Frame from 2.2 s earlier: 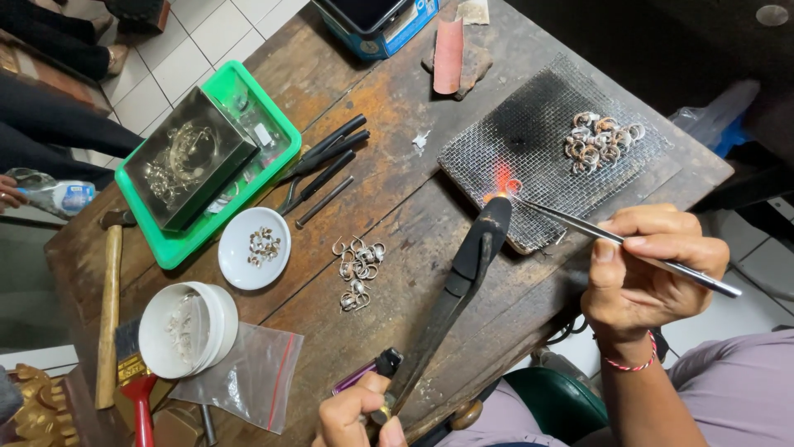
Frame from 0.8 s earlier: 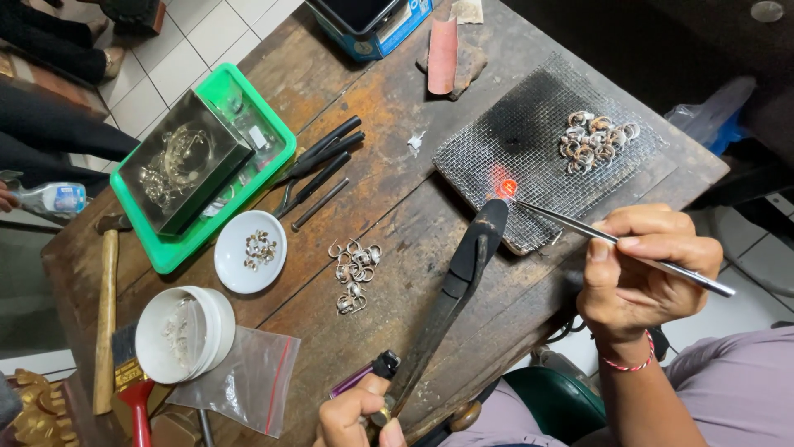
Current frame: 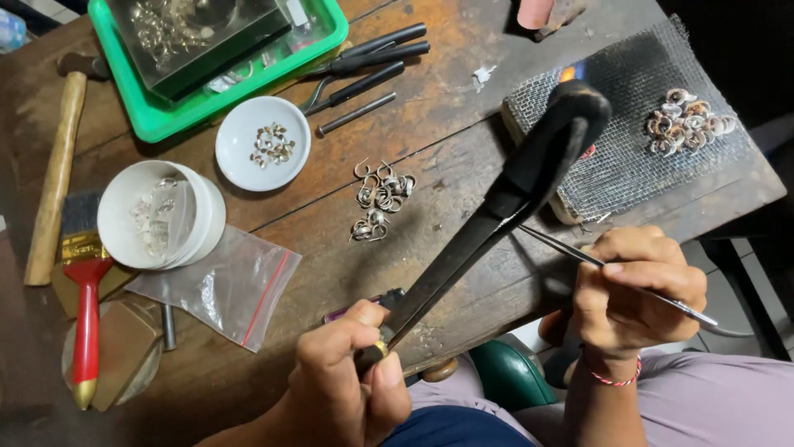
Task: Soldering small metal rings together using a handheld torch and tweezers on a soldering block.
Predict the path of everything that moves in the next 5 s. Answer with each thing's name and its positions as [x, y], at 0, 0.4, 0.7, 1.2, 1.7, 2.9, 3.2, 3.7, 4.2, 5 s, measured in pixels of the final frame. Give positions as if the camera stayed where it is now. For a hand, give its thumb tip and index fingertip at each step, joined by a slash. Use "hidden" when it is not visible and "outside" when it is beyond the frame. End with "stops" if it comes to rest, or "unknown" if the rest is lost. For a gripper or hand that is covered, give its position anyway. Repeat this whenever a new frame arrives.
black handheld torch: [486, 226] [492, 239] [466, 228] [465, 217] [475, 227] [502, 202] [441, 175] [450, 177] [467, 227] [474, 227]
long steel tweezers: [617, 274] [620, 276] [747, 241] [710, 203] [699, 200] [589, 286] [471, 258] [463, 264] [655, 234] [766, 220]
small silver ring: hidden hidden hidden hidden hidden hidden hidden hidden [625, 130] [615, 143]
left hand: [386, 365]/[369, 339] [393, 361]/[378, 337] [389, 336]/[375, 320] [395, 330]/[375, 315] [398, 332]/[380, 316] [397, 350]/[378, 320] [374, 347]/[347, 315] [379, 352]/[352, 314] [387, 365]/[368, 328] [402, 349]/[377, 319]
right hand: [589, 256]/[616, 274] [590, 261]/[622, 271] [725, 223]/[758, 250] [685, 183]/[721, 205] [679, 181]/[710, 201] [557, 264]/[586, 274] [457, 259]/[470, 250] [447, 267]/[450, 255] [652, 255]/[636, 247] [746, 208]/[785, 224]

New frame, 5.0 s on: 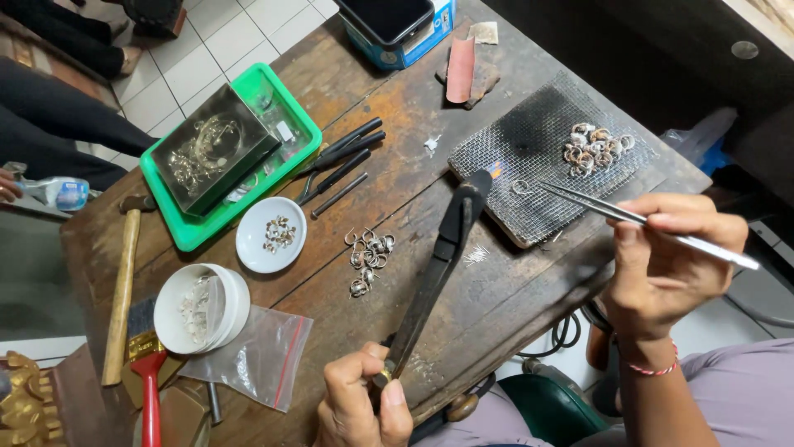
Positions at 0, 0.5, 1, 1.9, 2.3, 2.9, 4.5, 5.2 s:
black handheld torch: [437, 273] [432, 271] [436, 275] [421, 275] [446, 288] [454, 289] [440, 279] hidden
long steel tweezers: [648, 223] [638, 203] [634, 206] [635, 222] [612, 222] [635, 217] [648, 228] hidden
left hand: [394, 388]/[372, 366] [394, 387]/[372, 368] [395, 383]/[377, 371] [383, 386]/[364, 375] [387, 387]/[377, 385] [395, 389]/[384, 380] [397, 379]/[379, 375] unknown
right hand: [629, 218]/[663, 224] [619, 201]/[655, 204] [615, 202]/[652, 207] [616, 212]/[646, 224] [594, 215]/[621, 223] [617, 207]/[647, 218] [640, 226]/[669, 233] unknown

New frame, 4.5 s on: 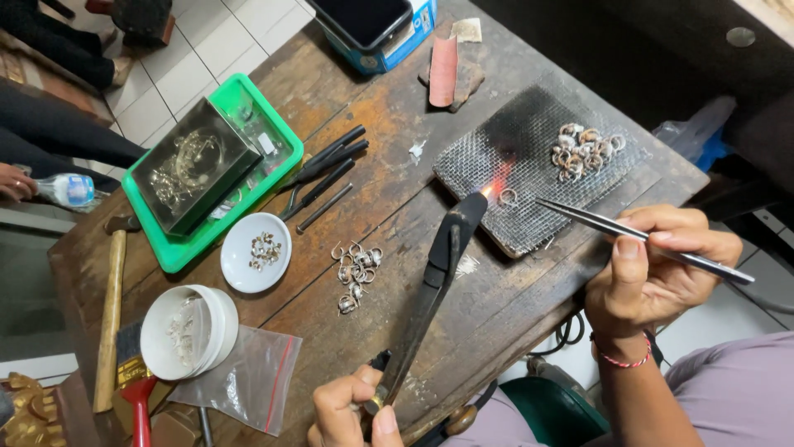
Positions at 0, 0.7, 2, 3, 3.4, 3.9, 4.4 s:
black handheld torch: [429, 296] hidden [413, 286] [434, 298] [437, 294] [418, 288] [433, 298]
long steel tweezers: [643, 238] hidden hidden [641, 188] [633, 230] [610, 228] [604, 227]

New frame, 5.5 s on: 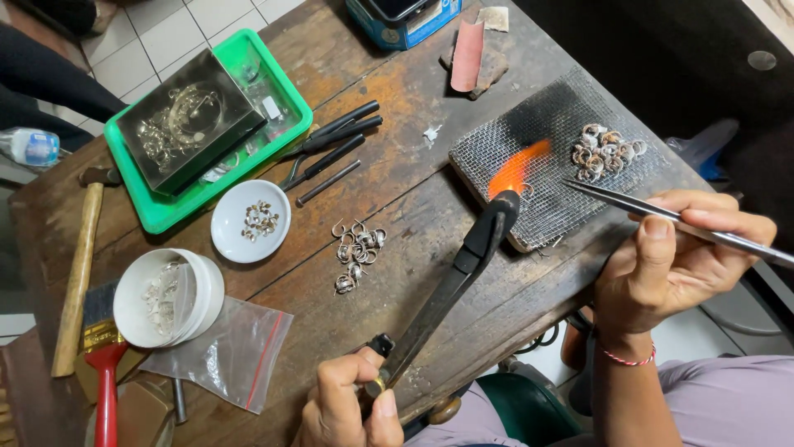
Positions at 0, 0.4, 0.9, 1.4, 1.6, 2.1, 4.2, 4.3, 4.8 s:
black handheld torch: [452, 286] [453, 292] [411, 274] [413, 277] [423, 287] [435, 289] [456, 291] [451, 285] [436, 276]
long steel tweezers: [677, 220] [679, 219] [645, 230] [626, 244] [622, 242] [622, 234] [633, 187] [634, 192] [655, 197]
left hand: [387, 391]/[364, 372] [389, 398]/[371, 378] [365, 389]/[346, 369] [361, 397]/[344, 380] [361, 396]/[350, 388] [372, 398]/[356, 384] [393, 399]/[374, 370] [394, 391]/[377, 365] [386, 385]/[364, 355]
right hand: [665, 214]/[700, 222] [670, 215]/[704, 222] [620, 220]/[656, 231] [599, 228]/[631, 242] [599, 227]/[628, 242] [598, 221]/[632, 234] [693, 273]/[657, 214] [689, 287]/[650, 218] [693, 228]/[661, 219]

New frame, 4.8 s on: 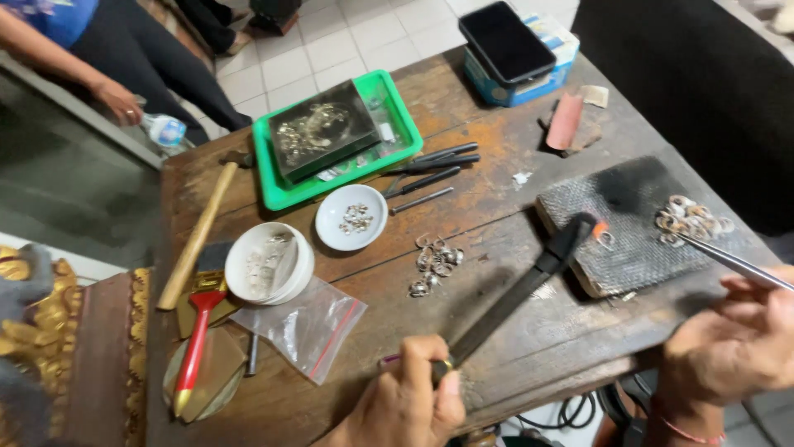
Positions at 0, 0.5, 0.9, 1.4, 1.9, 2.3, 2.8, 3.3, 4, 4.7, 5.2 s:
black handheld torch: [519, 291] [527, 310] [517, 307] [525, 305] [533, 311] stops
long steel tweezers: [743, 266] [754, 290] [735, 294] [728, 291] [727, 295] stops
left hand: [456, 378]/[438, 347] [450, 390]/[437, 364] [449, 389]/[434, 361] [450, 380]/[439, 365] [456, 389]/[442, 368] [453, 391]/[442, 370] [455, 385]/[447, 366] stops
right hand: [782, 301]/[747, 287] [739, 283]/[777, 294] [713, 280]/[754, 298] [706, 277]/[744, 297] stops

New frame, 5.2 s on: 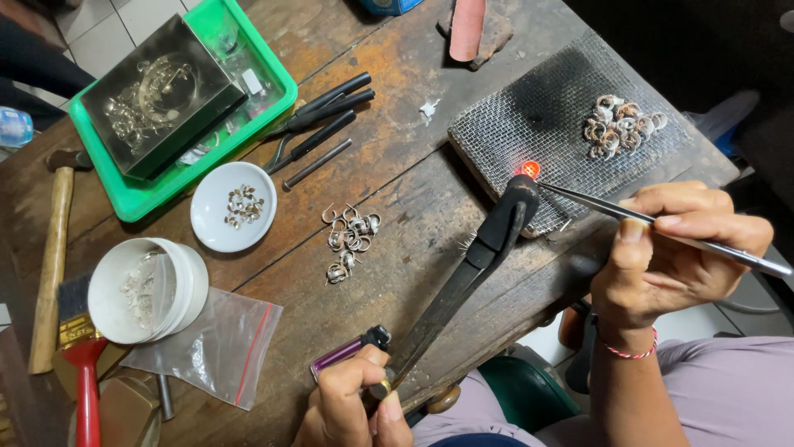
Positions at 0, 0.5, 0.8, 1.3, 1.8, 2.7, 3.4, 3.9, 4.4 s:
black handheld torch: [459, 281] [433, 273] [459, 281] [459, 282] [428, 273] [459, 280] [369, 254] [412, 261] [418, 272]
long steel tweezers: [664, 227] [662, 225] [664, 224] [664, 226] [664, 227] [669, 228] [699, 269] [543, 288] [629, 270]
left hand: [383, 388]/[375, 373] [375, 393]/[354, 372] [383, 391]/[374, 373] [388, 391]/[377, 372] [371, 401]/[347, 380] [383, 392]/[370, 376] [337, 400]/[307, 391] [351, 408]/[326, 380] [357, 404]/[335, 383]
right hand: [638, 206]/[679, 228] [642, 208]/[676, 226] [643, 208]/[677, 226] [643, 208]/[677, 226] [642, 211]/[676, 226] [648, 210]/[681, 229] [663, 256]/[716, 280] [526, 284]/[543, 290] [599, 257]/[640, 269]

